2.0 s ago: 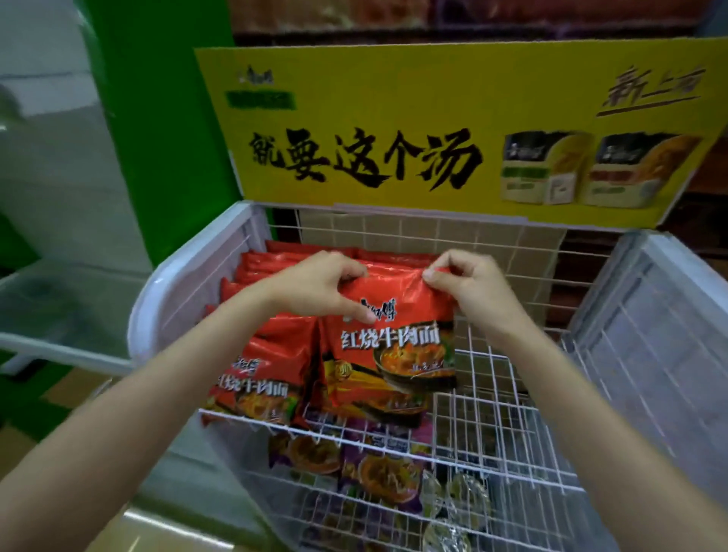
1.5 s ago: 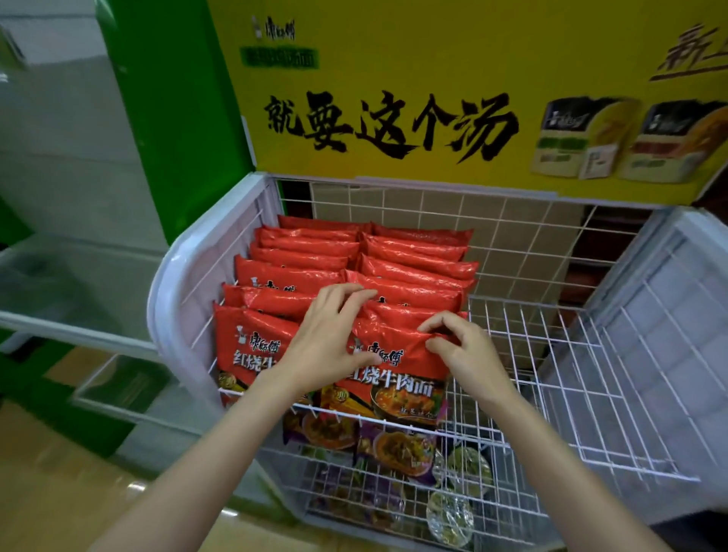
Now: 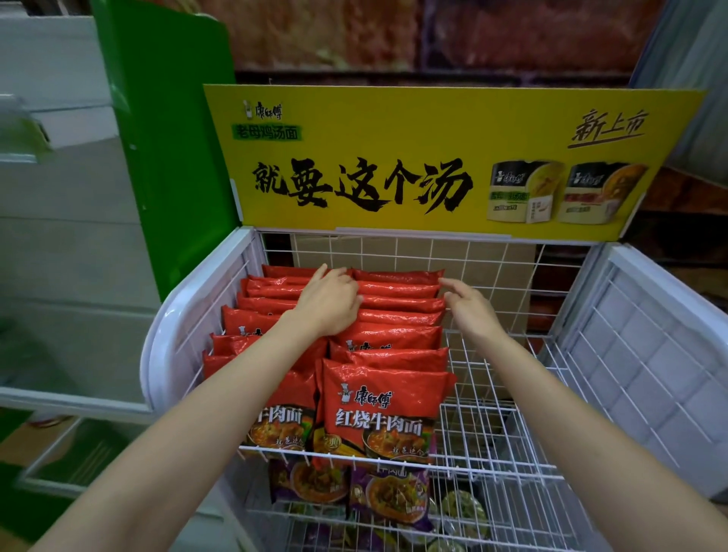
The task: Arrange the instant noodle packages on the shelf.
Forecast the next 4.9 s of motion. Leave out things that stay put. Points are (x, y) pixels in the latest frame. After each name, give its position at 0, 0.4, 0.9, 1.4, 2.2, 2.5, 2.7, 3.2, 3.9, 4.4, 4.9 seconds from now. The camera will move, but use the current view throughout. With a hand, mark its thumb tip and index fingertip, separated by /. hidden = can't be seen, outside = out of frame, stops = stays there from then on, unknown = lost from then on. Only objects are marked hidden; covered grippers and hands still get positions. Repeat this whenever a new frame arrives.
left hand: (363, 293)/(357, 284) (356, 285)/(356, 270) (423, 394)/(417, 352) (437, 394)/(427, 372) (409, 319)/(406, 313) (419, 316)/(415, 313) (422, 307)/(413, 296) (416, 300)/(409, 280) (298, 294)/(302, 285) (294, 316)/(274, 290) (314, 349)/(303, 324)
right hand: (448, 290)/(437, 278) (436, 279)/(425, 271) (440, 320)/(449, 316) (436, 332)/(439, 336) (433, 309)/(433, 309) (441, 311)/(439, 311) (446, 289)/(441, 296) (431, 287)/(431, 287) (346, 288)/(337, 287) (313, 310)/(317, 289) (327, 349)/(324, 325)

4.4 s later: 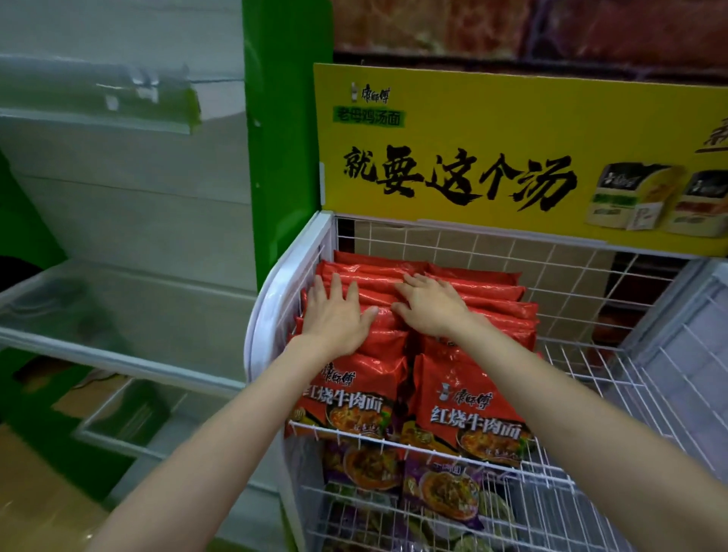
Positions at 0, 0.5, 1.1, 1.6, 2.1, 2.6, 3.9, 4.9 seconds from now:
purple instant noodle packet: hidden hidden hidden hidden (435, 391) (441, 390) (450, 383) (442, 391)
purple instant noodle packet: hidden hidden hidden hidden (372, 369) (374, 371) (371, 355) (351, 357)
left hand: (375, 304)/(351, 276) (401, 341)/(388, 314) (417, 502)/(416, 503) (390, 417)/(384, 413) (390, 388)/(381, 379) (379, 386)/(377, 375) (387, 360)/(372, 331) (404, 354)/(402, 357)
right hand: (392, 300)/(393, 279) (419, 342)/(412, 317) (444, 526)/(429, 509) (434, 434)/(430, 424) (454, 400)/(454, 391) (467, 396)/(466, 384) (486, 385)/(485, 383) (482, 369)/(481, 378)

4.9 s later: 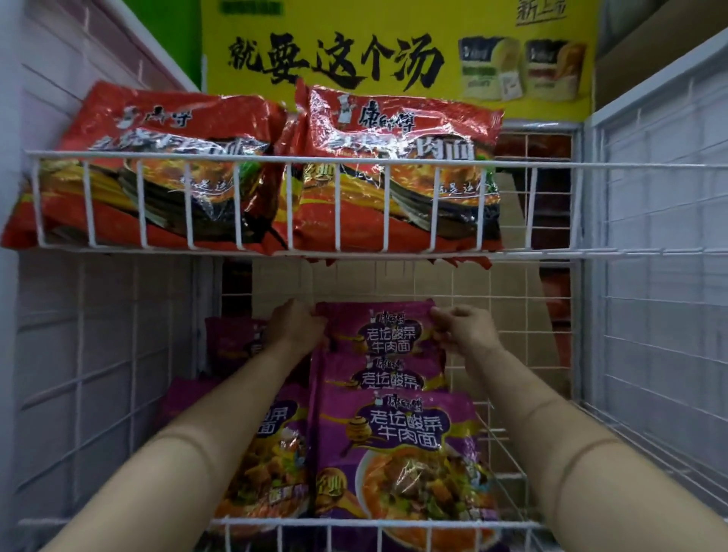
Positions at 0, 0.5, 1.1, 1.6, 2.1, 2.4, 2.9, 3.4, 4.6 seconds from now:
purple instant noodle packet: (381, 373) (381, 373) (381, 373) hidden hidden hidden hidden hidden (385, 389)
purple instant noodle packet: (379, 330) (376, 345) (383, 345) (371, 353) (384, 350) stops
purple instant noodle packet: hidden hidden hidden hidden (248, 389) (240, 383) (243, 366) (244, 368) (233, 362)
purple instant noodle packet: (239, 341) (239, 341) (239, 341) (275, 347) (268, 340) (268, 340) hidden hidden hidden
left hand: (320, 320)/(319, 331) (321, 327)/(316, 323) (319, 324)/(317, 317) (238, 326)/(233, 340) (234, 370)/(227, 355) (226, 343)/(224, 338) (204, 342)/(205, 332) (204, 327)/(208, 333) (328, 389)/(330, 396)
right hand: (430, 313)/(432, 319) (428, 330)/(420, 332) (444, 320)/(440, 319) (392, 341)/(391, 348) (307, 365)/(316, 375) (298, 375)/(308, 385) (333, 333)/(319, 341) (344, 334)/(328, 331) (429, 384)/(437, 385)

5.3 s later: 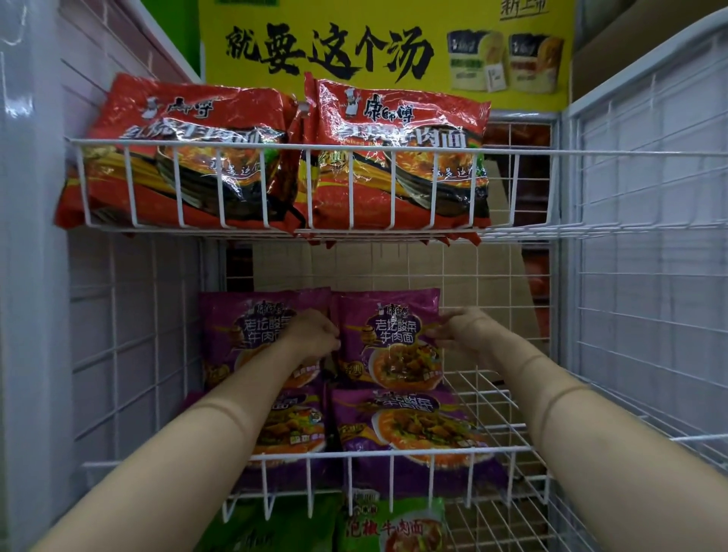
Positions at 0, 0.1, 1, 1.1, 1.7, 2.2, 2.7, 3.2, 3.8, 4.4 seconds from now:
purple instant noodle packet: (415, 435) (415, 435) (415, 435) (415, 435) (415, 435) (415, 435) (415, 435) (415, 435) (404, 379) (398, 349)
purple instant noodle packet: (279, 432) (279, 432) (264, 401) (265, 378) (261, 358) (258, 362) (267, 353) (256, 350) stops
left hand: (336, 342)/(342, 343) (335, 340)/(343, 342) (240, 355)/(239, 344) (218, 327)/(223, 314) (206, 318)/(216, 309) (209, 323)/(215, 317) (209, 327)/(208, 310) (346, 373)/(313, 408) (356, 335)/(344, 340) (318, 316)/(324, 319)
right hand: (431, 335)/(429, 327) (429, 328)/(432, 323) (320, 370)/(320, 374) (328, 329)/(324, 335) (302, 322)/(300, 298) (303, 324)/(296, 321) (325, 325)/(316, 316) (430, 355)/(436, 369) (446, 323)/(449, 321) (461, 316)/(467, 313)

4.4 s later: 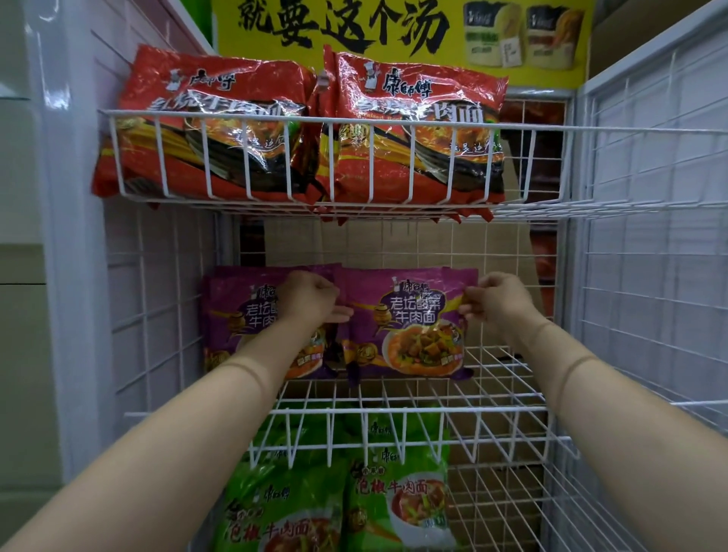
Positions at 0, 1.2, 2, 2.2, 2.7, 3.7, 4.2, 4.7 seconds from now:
green instant noodle packet: (282, 510) (282, 510) (282, 510) (282, 510) (282, 510) (282, 510) (284, 524) (289, 483)
green instant noodle packet: hidden hidden (266, 480) (266, 480) (302, 455) (292, 456) (293, 432) hidden
left hand: (331, 290)/(337, 293) (644, 468)/(648, 469) (350, 473)/(358, 466) (328, 440)/(332, 429) (272, 433)/(264, 417) (275, 460)/(275, 463) (264, 450)/(268, 457) (254, 451)/(250, 439)
right hand: (469, 293)/(475, 290) (624, 400)/(636, 444) (394, 461)/(382, 463) (370, 453)/(365, 453) (335, 414)/(348, 414) (319, 485)/(319, 491) (315, 451)/(299, 444) (335, 428)/(336, 427)

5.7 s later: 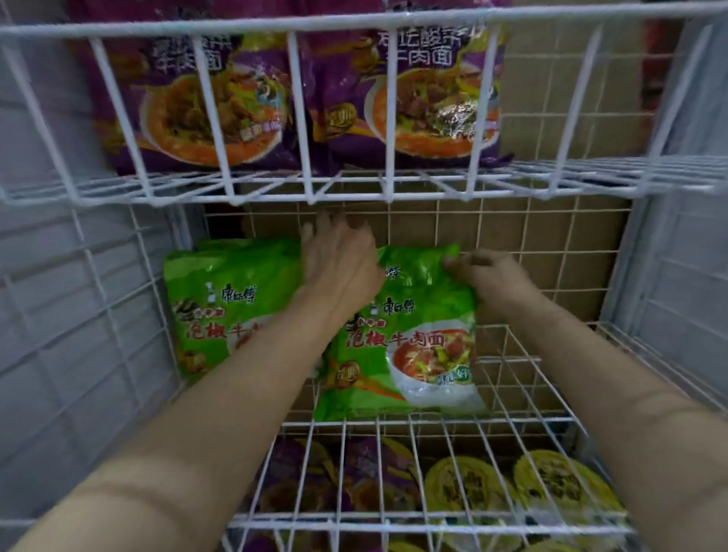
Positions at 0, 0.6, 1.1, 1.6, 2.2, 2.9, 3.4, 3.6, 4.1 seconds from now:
green instant noodle packet: (404, 353) (404, 353) (404, 353) (404, 353) (400, 354) (397, 303) stops
green instant noodle packet: (407, 269) (410, 264) (400, 270) (390, 281) (382, 261) hidden hidden hidden hidden
left hand: (367, 256)/(358, 237) (342, 247)/(337, 245) (332, 232)/(324, 230) (323, 251)/(326, 234) (335, 260)/(336, 254) (338, 263)/(334, 239) (342, 254)/(349, 209) (345, 250)/(335, 219) (299, 259)/(312, 252)
right hand: (435, 260)/(438, 264) (476, 250)/(477, 253) (466, 253)/(468, 256) (453, 305)/(463, 321) (438, 297)/(444, 292) (444, 250)/(440, 260) (460, 252)/(472, 251) (452, 256)/(482, 265) (465, 241)/(486, 235)

